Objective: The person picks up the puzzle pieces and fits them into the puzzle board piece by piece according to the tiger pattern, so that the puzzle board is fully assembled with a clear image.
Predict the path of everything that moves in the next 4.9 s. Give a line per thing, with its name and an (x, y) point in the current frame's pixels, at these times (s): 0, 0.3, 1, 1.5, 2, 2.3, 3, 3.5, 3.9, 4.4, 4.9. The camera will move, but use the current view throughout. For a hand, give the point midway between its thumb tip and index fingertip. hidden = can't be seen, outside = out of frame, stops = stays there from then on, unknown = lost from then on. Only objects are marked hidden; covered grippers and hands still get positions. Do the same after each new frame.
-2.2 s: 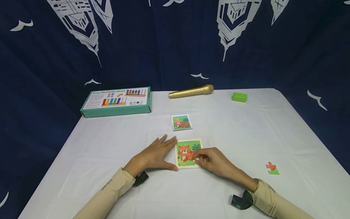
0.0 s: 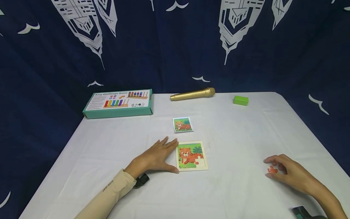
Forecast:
orange and green tiger puzzle piece: (273, 171) (273, 171) (275, 173) (273, 169) (262, 155) (246, 147) (215, 151) (205, 157) (201, 160) (200, 161) (200, 162)
right hand: (269, 168) (269, 170) (275, 174) (277, 168) (263, 155) (248, 148) (218, 152) (210, 157) (206, 160) stops

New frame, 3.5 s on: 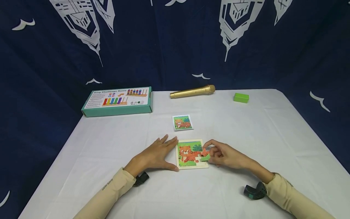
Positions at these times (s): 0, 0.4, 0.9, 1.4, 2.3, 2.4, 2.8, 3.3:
orange and green tiger puzzle piece: (205, 155) (201, 158) (200, 159) (200, 160) (200, 160) (200, 160) (200, 160) hidden
right hand: (210, 155) (206, 158) stops

